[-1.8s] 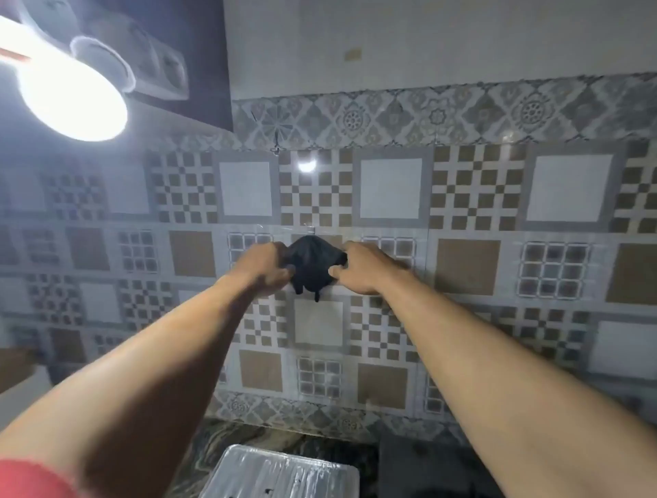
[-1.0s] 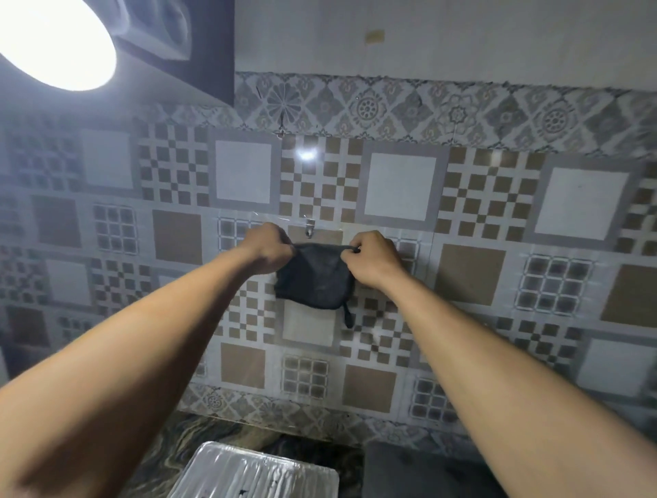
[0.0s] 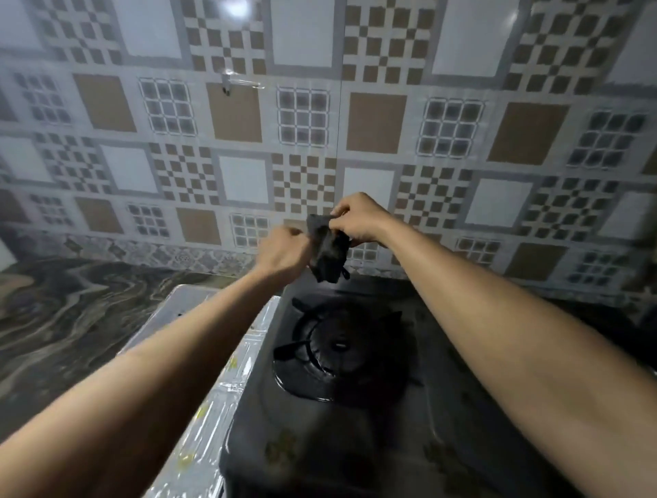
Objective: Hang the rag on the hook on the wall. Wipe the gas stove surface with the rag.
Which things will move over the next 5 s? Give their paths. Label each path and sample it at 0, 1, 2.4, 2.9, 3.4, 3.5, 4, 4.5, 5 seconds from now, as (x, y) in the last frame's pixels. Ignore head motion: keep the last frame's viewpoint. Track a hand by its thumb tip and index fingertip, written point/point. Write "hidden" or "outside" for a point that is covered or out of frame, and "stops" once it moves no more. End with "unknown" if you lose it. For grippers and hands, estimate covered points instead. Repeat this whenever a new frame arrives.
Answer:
dark rag with loop: (328, 249) (306, 277) (507, 294) (488, 307) (424, 332) (441, 331) (513, 355) (433, 392) (549, 425)
left hand: (308, 244)/(312, 254) (350, 317)/(325, 288) (404, 334)/(392, 297) (388, 335)/(389, 304) (399, 338)/(390, 305) (406, 342)/(392, 308) (396, 343)/(391, 310) (409, 356)/(401, 320) (408, 362)/(403, 326)
right hand: (333, 225)/(335, 230) (321, 279)/(305, 263) (493, 305)/(498, 300) (473, 318)/(473, 302) (425, 340)/(422, 319) (437, 339)/(437, 318) (503, 360)/(507, 341) (436, 403)/(435, 372) (546, 433)/(554, 409)

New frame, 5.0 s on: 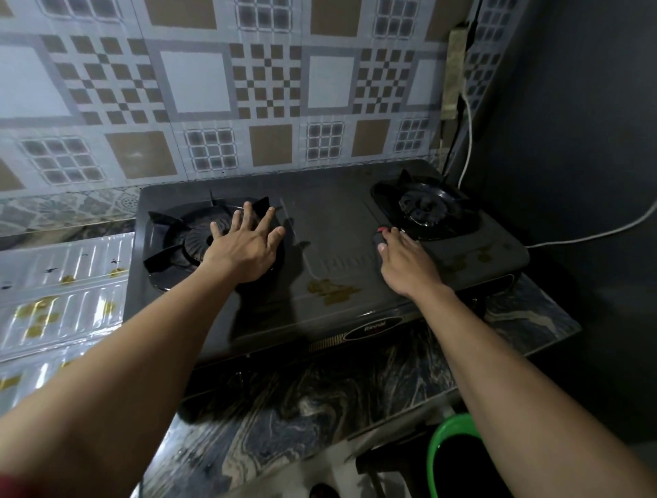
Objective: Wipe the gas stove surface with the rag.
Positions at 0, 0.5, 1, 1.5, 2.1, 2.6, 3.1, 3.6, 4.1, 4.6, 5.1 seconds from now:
dark rag with loop: (386, 240) (284, 300) (368, 279) (434, 256) (500, 237) (490, 216) (451, 177) (410, 163) (365, 175) (329, 175) (302, 238)
left hand: (280, 230)/(270, 205) (278, 235)/(273, 210) (285, 231)/(273, 205) (401, 242)/(384, 215) (388, 237)/(384, 222) (384, 243)/(365, 213) (388, 232)/(348, 209) (370, 229)/(346, 201) (359, 236)/(339, 200) (355, 226)/(332, 205) (252, 232)/(234, 211)
right hand: (383, 244)/(388, 230) (292, 308)/(284, 289) (375, 288)/(368, 268) (436, 262)/(433, 244) (508, 241)/(500, 227) (492, 211)/(480, 200) (450, 178)/(439, 169) (416, 160)/(404, 153) (365, 166)/(356, 164) (341, 180)/(320, 168) (315, 230)/(284, 226)

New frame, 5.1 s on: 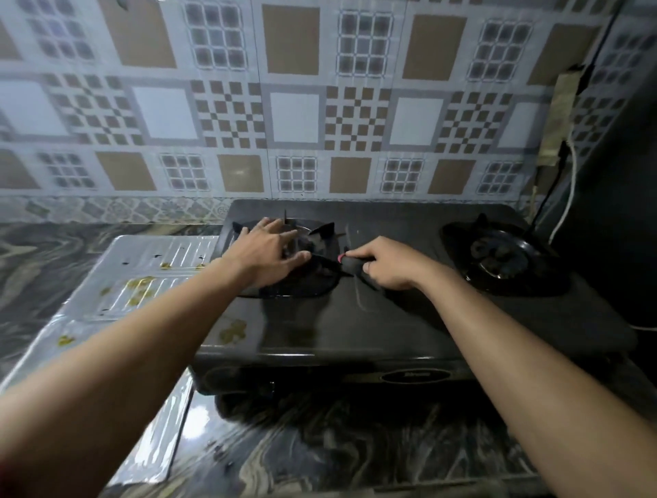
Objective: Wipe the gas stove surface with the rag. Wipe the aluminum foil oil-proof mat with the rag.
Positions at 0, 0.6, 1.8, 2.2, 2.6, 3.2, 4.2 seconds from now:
dark rag with loop: (355, 267) (349, 302) (175, 387) (247, 289) (184, 295) (100, 290) (64, 281)
left hand: (309, 254)/(299, 231) (269, 272)/(268, 236) (275, 267)/(267, 235) (202, 274)/(233, 261) (158, 242)/(164, 256) (122, 330)/(110, 289) (42, 256)/(54, 249)
right hand: (369, 262)/(340, 252) (346, 312)/(355, 291) (200, 401)/(175, 375) (234, 295)/(233, 282) (182, 287)/(192, 254) (92, 227)/(96, 259) (87, 263)/(82, 250)

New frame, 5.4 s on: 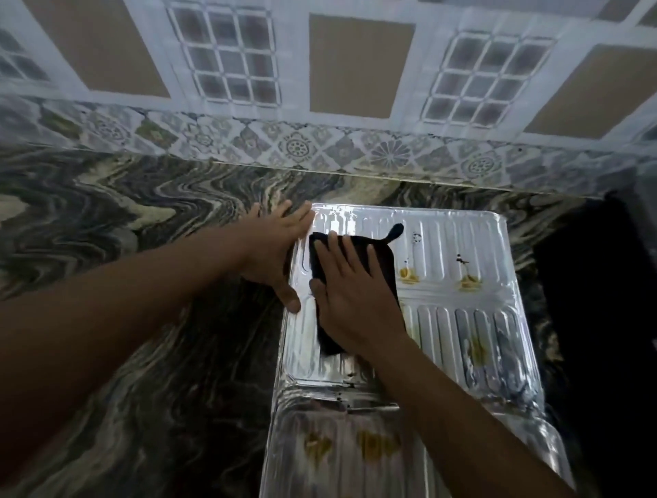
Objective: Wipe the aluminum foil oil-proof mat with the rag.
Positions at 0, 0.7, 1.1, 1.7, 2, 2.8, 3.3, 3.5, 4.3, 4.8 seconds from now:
dark rag with loop: (349, 282) (451, 259) (468, 297) (449, 303) (341, 318) (415, 334) (488, 374) (490, 418) (374, 414) (326, 488)
left hand: (299, 311)/(313, 209) (300, 315)/(314, 209) (300, 315)/(315, 210) (288, 371)/(306, 247) (289, 370)/(304, 246) (324, 412)/(318, 288) (325, 413)/(319, 287) (322, 413)/(317, 287) (299, 397)/(317, 286) (302, 391)/(317, 288)
right hand: (316, 280)/(322, 244) (422, 244)/(435, 216) (445, 284)/(465, 256) (431, 291)/(444, 262) (321, 313)/(308, 284) (412, 341)/(386, 295) (499, 364)/(469, 331) (462, 433)/(468, 368) (379, 423)/(336, 375) outside/(272, 456)

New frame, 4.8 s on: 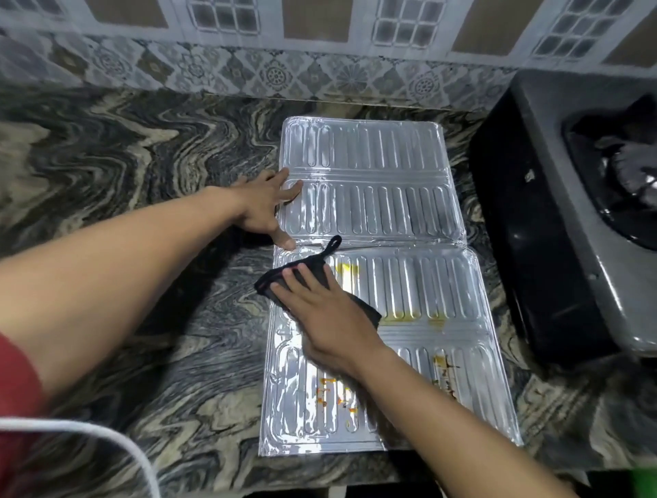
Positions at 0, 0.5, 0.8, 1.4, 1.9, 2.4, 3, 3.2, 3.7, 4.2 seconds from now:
dark rag with loop: (316, 296) (421, 284) (453, 300) (409, 303) (336, 381) (441, 358) (307, 435) (312, 467) (463, 435) (514, 464)
left hand: (294, 247)/(301, 180) (293, 246)/(300, 179) (296, 247)/(299, 183) (280, 369)/(288, 260) (275, 373)/(287, 259) (275, 410)/(289, 287) (256, 366)/(289, 281) (275, 363)/(291, 282) (276, 369)/(287, 279) (434, 450)/(463, 405)
right hand: (305, 322)/(277, 275) (406, 291)/(403, 248) (436, 306)/(438, 267) (388, 292)/(385, 259) (331, 373)/(310, 331) (431, 338)/(425, 306) (299, 419)/(285, 370) (303, 452)/(282, 409) (447, 423)/(432, 386) (496, 497)/(489, 461)

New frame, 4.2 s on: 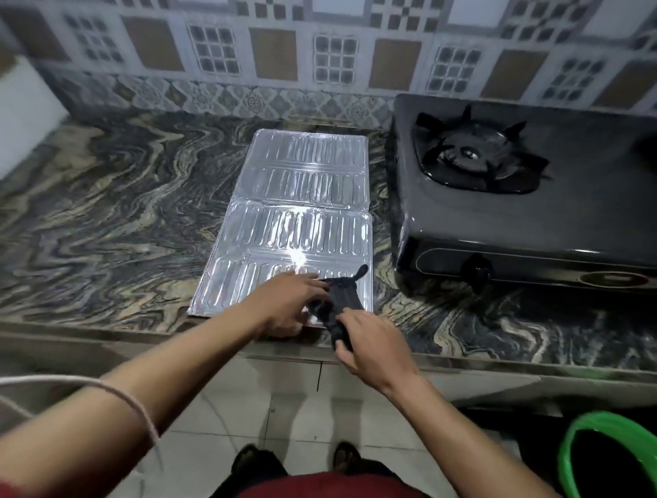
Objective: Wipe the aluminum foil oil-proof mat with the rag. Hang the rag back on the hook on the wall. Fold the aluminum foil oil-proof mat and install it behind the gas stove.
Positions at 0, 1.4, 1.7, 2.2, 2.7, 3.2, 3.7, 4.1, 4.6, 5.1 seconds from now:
dark rag with loop: (340, 305) outside outside outside outside outside outside stops
left hand: (305, 316)/(333, 294) outside outside outside outside outside outside (292, 73)/(248, 56) (245, 227)/(206, 228) (242, 262)/(216, 257)
right hand: (338, 343)/(343, 328) outside outside outside outside outside outside (332, 42)/(320, 14) (285, 187)/(259, 171) (266, 204)/(229, 201)

